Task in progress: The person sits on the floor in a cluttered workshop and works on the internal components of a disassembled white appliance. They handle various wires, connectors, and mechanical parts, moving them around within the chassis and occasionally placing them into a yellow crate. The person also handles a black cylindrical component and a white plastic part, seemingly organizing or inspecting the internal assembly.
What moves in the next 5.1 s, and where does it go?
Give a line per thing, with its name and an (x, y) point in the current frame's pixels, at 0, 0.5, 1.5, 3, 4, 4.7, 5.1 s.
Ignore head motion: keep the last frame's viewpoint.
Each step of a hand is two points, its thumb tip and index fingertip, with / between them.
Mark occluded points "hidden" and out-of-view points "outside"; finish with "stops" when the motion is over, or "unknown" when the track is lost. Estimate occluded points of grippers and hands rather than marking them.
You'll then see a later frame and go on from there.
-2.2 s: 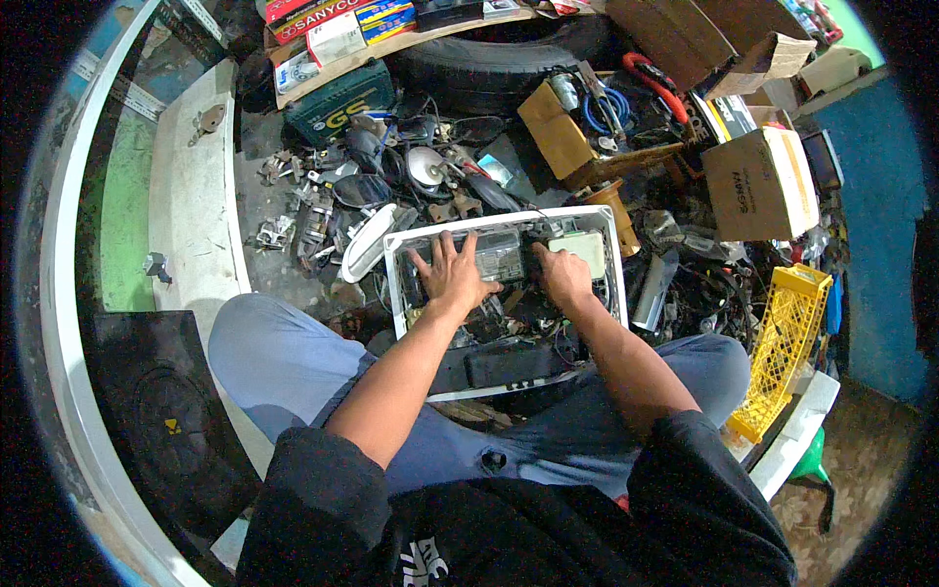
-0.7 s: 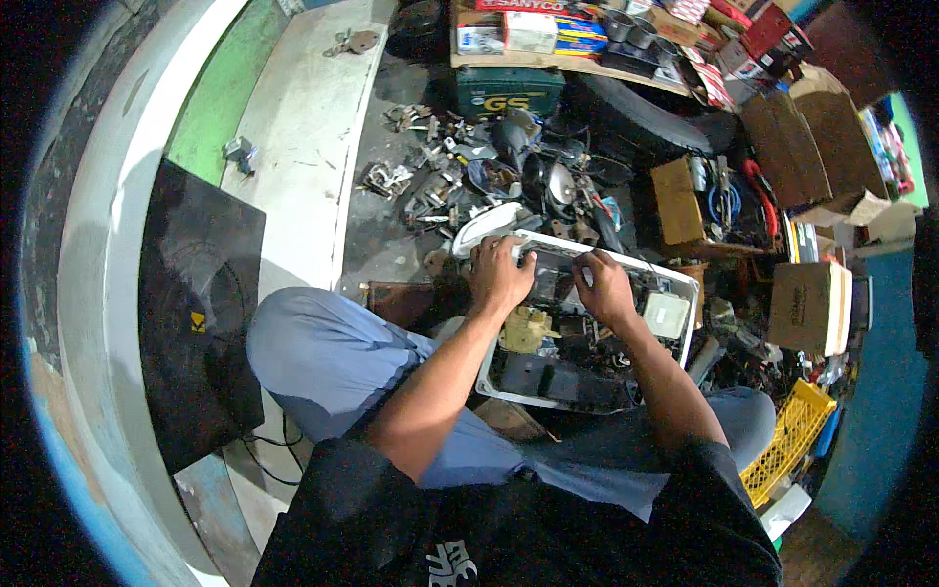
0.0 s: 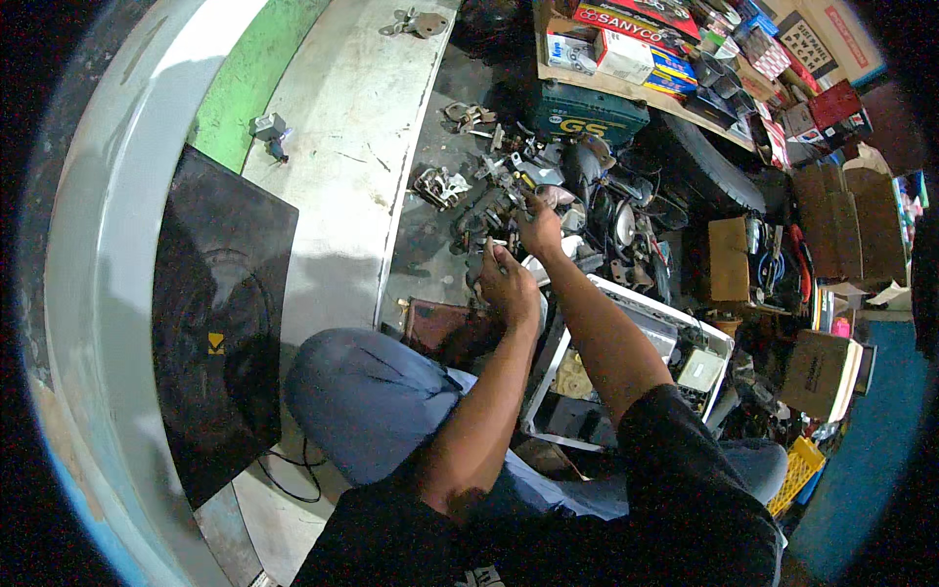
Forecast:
white car door handle: (481, 223) (487, 229) (714, 347) (683, 391) (684, 401) stops
left hand: (497, 241)/(489, 238) (498, 246)/(490, 258) (694, 319)/(684, 308) (658, 369)/(644, 361) (635, 404)/(653, 368) stops
right hand: (516, 210)/(525, 194) (506, 225)/(519, 215) (722, 369)/(735, 360) (682, 387)/(694, 363) (669, 402)/(685, 384) (663, 417)/(683, 383) (663, 412)/(676, 399)

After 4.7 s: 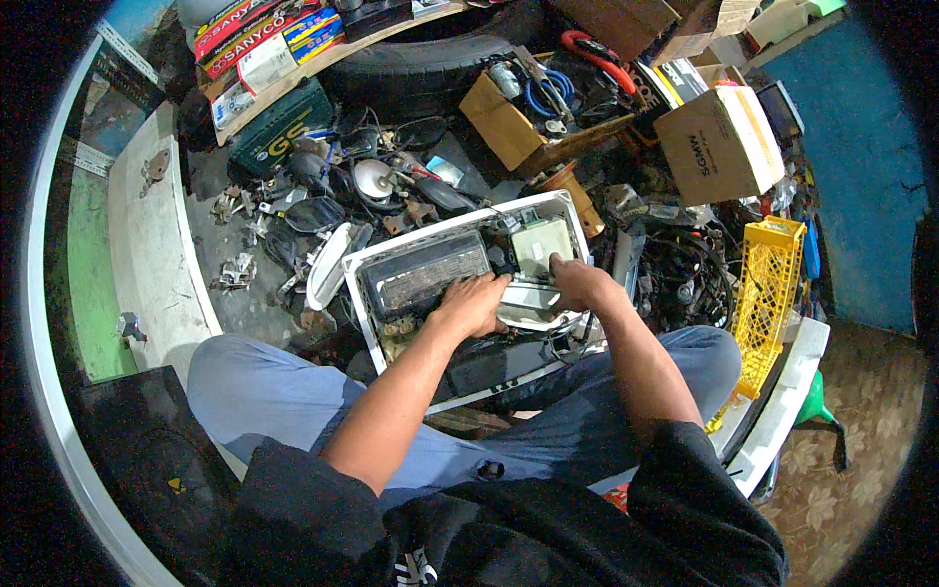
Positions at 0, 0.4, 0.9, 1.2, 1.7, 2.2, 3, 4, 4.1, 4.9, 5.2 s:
white car door handle: (531, 302) (526, 303) (519, 294) (507, 301) (510, 297) (517, 303) stops
left hand: (501, 330)/(505, 278) (498, 327)/(505, 272) (505, 320)/(507, 269) (501, 322)/(497, 263) (501, 316)/(499, 257) (495, 278)/(489, 243) (495, 289)/(491, 253) (365, 232)/(344, 223) (356, 220)/(339, 214) (362, 211)/(336, 202) (357, 210)/(336, 204)
right hand: (554, 317)/(557, 268) (550, 311)/(558, 289) (538, 317)/(535, 267) (526, 331)/(527, 249) (527, 338)/(520, 244) (507, 257)/(535, 213) (509, 255)/(537, 218) (413, 224)/(411, 189) (391, 221)/(397, 182) (386, 202)/(389, 176) (381, 236)/(379, 226)

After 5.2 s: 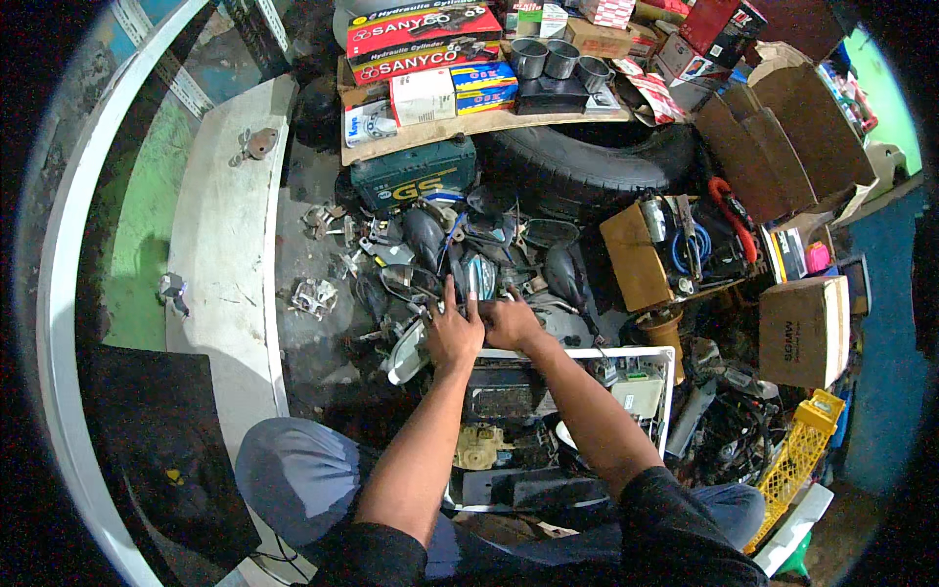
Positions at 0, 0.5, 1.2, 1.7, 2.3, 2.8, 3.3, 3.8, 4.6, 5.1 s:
small clear lamp with red wire: hidden hidden (543, 272) (681, 347) (641, 417) (687, 349) (642, 362) (621, 355) (610, 353) (619, 355)
left hand: (470, 296)/(448, 278) (471, 308)/(459, 327) (477, 293)/(446, 287) (667, 372)/(672, 297) (642, 403)/(629, 411) (634, 372)/(639, 347) (620, 393)/(622, 365) (603, 407)/(610, 367) (587, 405)/(601, 362) unknown
right hand: (481, 326)/(479, 313) (530, 291)/(539, 277) (572, 278)/(574, 282) (711, 375)/(705, 376) (674, 419)/(660, 445) (705, 366)/(701, 368) (670, 373)/(670, 371) (640, 357)/(648, 361) (655, 361)/(670, 360) (660, 368)/(666, 364)

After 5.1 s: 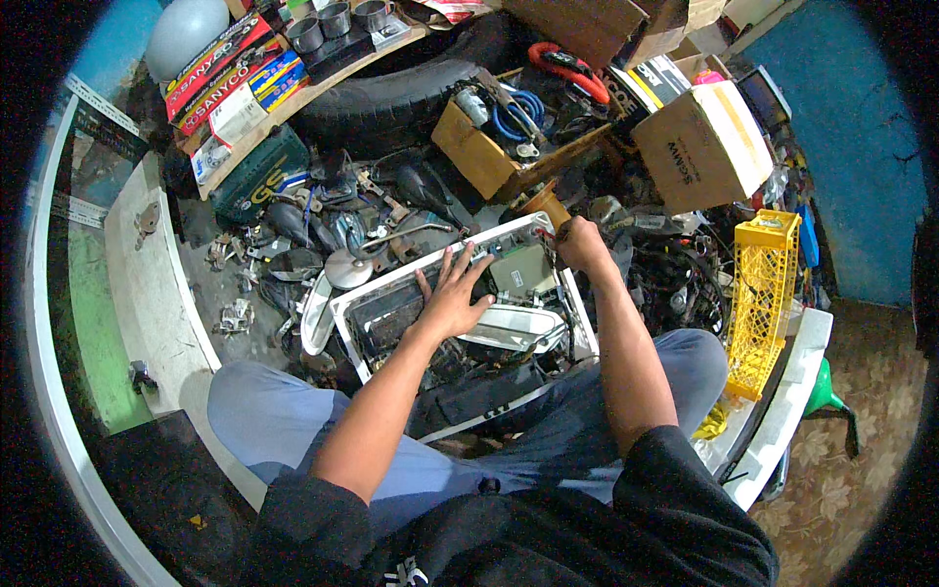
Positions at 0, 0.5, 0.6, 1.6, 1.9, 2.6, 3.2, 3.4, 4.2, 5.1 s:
gray door handle with chrome lever: hidden hidden hidden hidden hidden hidden (364, 181) (354, 187) (515, 219) (423, 316)
right hand: (550, 241)/(559, 235) (556, 246)/(564, 242) (555, 243)/(564, 240) (488, 235)/(492, 218) (452, 250)/(453, 236) (375, 203)/(389, 188) (361, 189)/(378, 192) (361, 196)/(374, 198) (574, 216)/(580, 205) (437, 327)/(439, 294)

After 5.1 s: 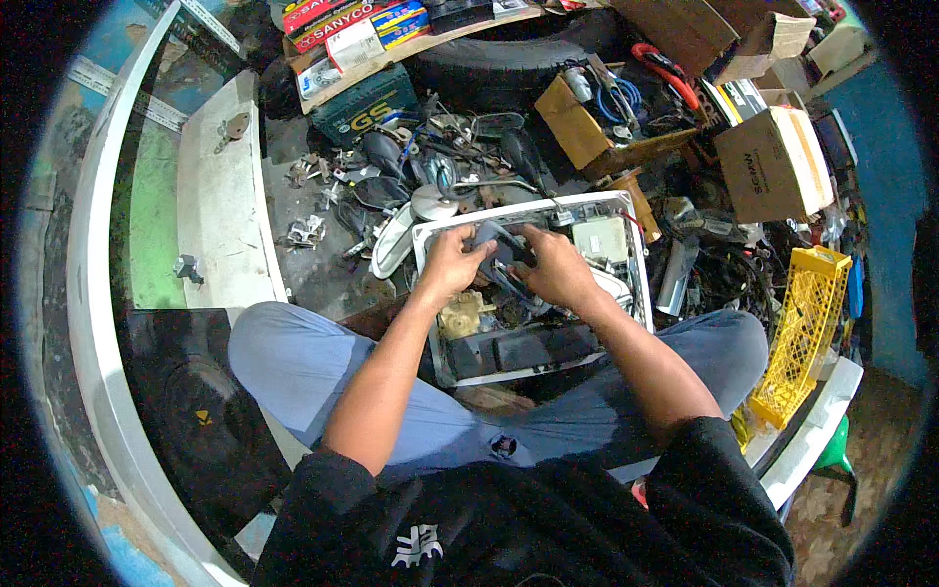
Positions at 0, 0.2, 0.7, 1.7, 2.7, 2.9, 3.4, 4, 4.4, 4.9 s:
gray door handle with chrome lever: (503, 257) (500, 241) (496, 246) (487, 308) (497, 311) (503, 313) (507, 317) (509, 314) (509, 314) (501, 319)
left hand: (492, 245)/(490, 239) (487, 232)/(484, 228) (482, 241)/(477, 243) (463, 316)/(448, 306) (457, 309)/(457, 298) (481, 334)/(484, 292) (493, 349)/(487, 295) (493, 332)/(490, 301) (503, 331)/(490, 297) (491, 262)/(477, 221)
right hand: (515, 268)/(524, 239) (522, 249)/(526, 224) (517, 273)/(523, 251) (527, 322)/(511, 272) (527, 329)/(513, 264) (535, 294)/(516, 267) (545, 308)/(507, 263) (541, 336)/(505, 257) (541, 330)/(505, 256) (529, 220)/(537, 192)

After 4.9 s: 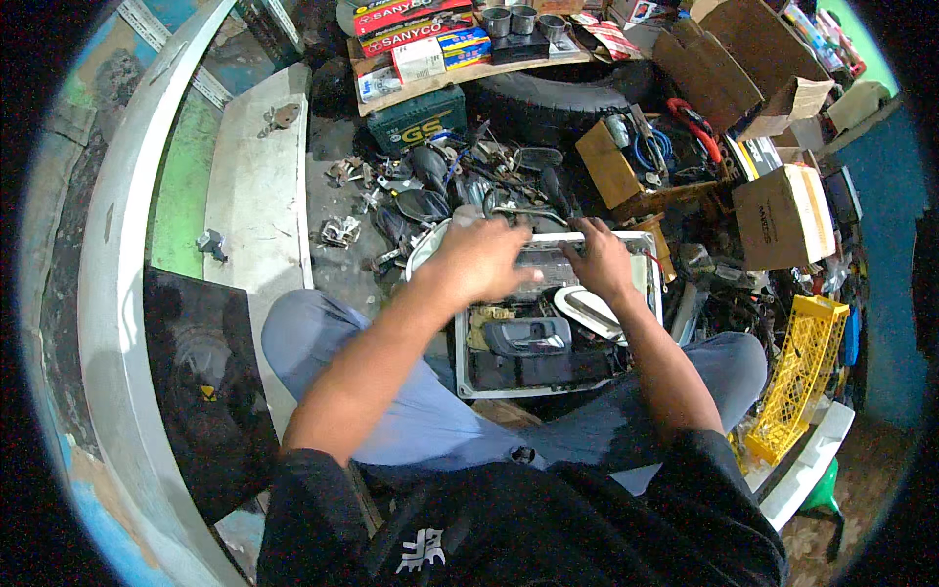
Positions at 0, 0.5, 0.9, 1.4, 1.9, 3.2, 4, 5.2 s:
black corrugated hose: hidden hidden hidden (514, 191) (591, 178) (666, 222) (659, 278) (651, 318)
left hand: (535, 279)/(523, 242) (429, 195)/(418, 174) (459, 206)/(452, 170) (458, 205)/(453, 170) (525, 178)/(538, 163) (607, 252)/(609, 247) (648, 299)/(646, 313) (649, 312)/(651, 300)
right hand: (565, 248)/(575, 223) (581, 211)/(587, 206) (510, 184)/(514, 178) (511, 197)/(515, 189) (633, 216)/(633, 202) (704, 259)/(705, 253) (667, 287)/(663, 268) (649, 334)/(649, 329)

